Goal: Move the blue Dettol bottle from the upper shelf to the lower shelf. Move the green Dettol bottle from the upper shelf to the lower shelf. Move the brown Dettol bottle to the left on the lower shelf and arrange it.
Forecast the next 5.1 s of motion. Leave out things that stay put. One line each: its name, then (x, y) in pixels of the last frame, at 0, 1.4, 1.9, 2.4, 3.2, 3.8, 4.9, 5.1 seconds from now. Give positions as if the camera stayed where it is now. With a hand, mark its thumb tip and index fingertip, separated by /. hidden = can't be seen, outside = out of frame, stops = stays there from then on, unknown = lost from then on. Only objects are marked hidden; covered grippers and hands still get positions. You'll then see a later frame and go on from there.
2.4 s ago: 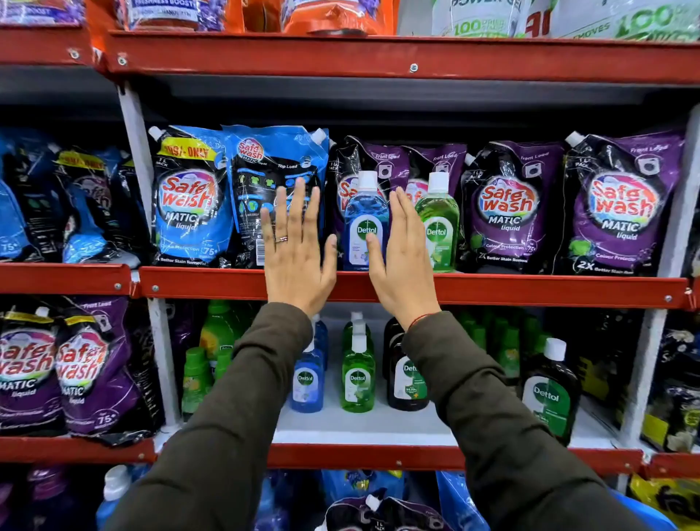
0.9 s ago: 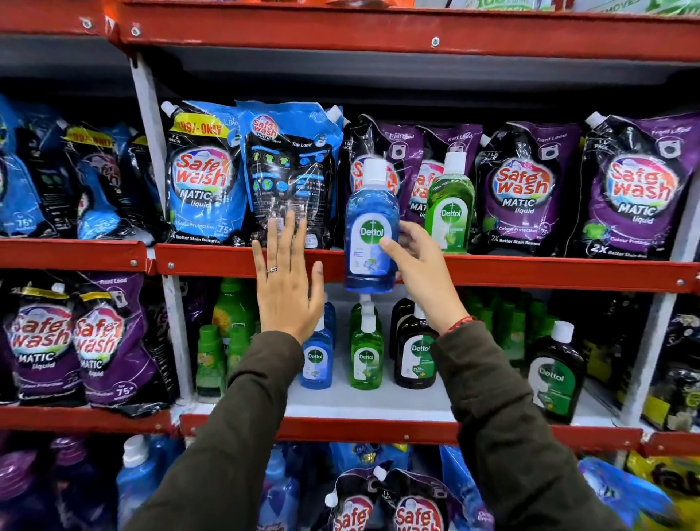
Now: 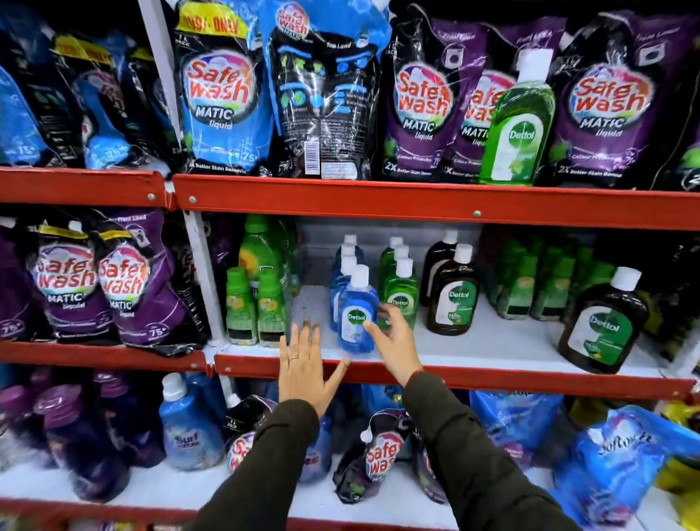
blue Dettol bottle: (357, 313) hidden hidden hidden (342, 314) stops
green Dettol bottle: (518, 125) (518, 125) (518, 125) (520, 124) (499, 194) (430, 311) (405, 319) (405, 319)
left hand: (346, 354)/(315, 334) (397, 293)/(377, 253) (454, 198)/(429, 152) (451, 199)/(430, 150) (421, 260)/(409, 214) (406, 369)/(384, 345) (403, 383)/(378, 353) (405, 382)/(378, 355)
right hand: (367, 324)/(373, 309) (439, 283)/(438, 265) (540, 141)/(577, 107) (532, 135)/(536, 122) (512, 203)/(513, 185) (438, 322)/(443, 305) (453, 328)/(452, 308) (526, 324)/(534, 306)

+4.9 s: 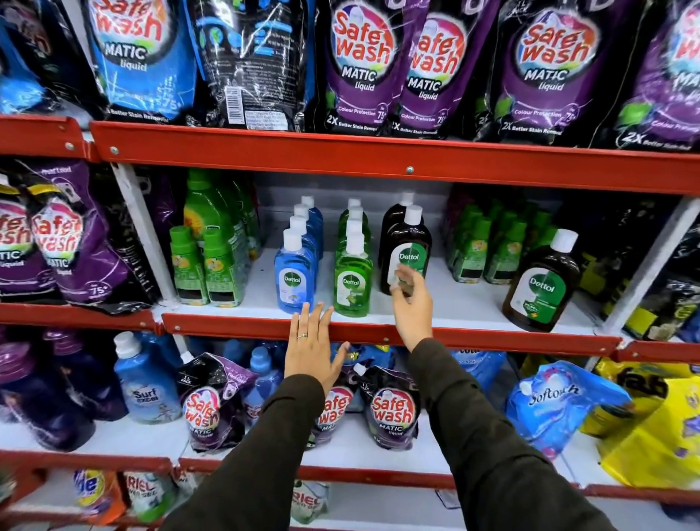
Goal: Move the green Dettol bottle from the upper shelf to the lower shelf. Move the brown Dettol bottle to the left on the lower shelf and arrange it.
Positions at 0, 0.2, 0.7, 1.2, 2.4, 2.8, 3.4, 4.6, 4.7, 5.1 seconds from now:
brown Dettol bottle: (542, 285) (542, 285) (545, 285) (493, 274) (415, 277) stops
left hand: (346, 340)/(326, 312) (348, 339)/(326, 314) (350, 339)/(325, 316) (359, 334)/(327, 319) (407, 301)/(393, 269) (401, 283)/(385, 270) (389, 295)/(379, 277) (333, 284)/(327, 271) (323, 287)/(325, 272) (282, 264)/(282, 261)
right hand: (396, 288)/(398, 269) (463, 284)/(474, 266) (535, 290)/(573, 283) (490, 285)/(516, 265) (425, 293)/(440, 263) (436, 277)/(428, 273) (433, 281)/(446, 270) (360, 288)/(369, 275) (368, 290)/(375, 275) (314, 278)/(323, 275)

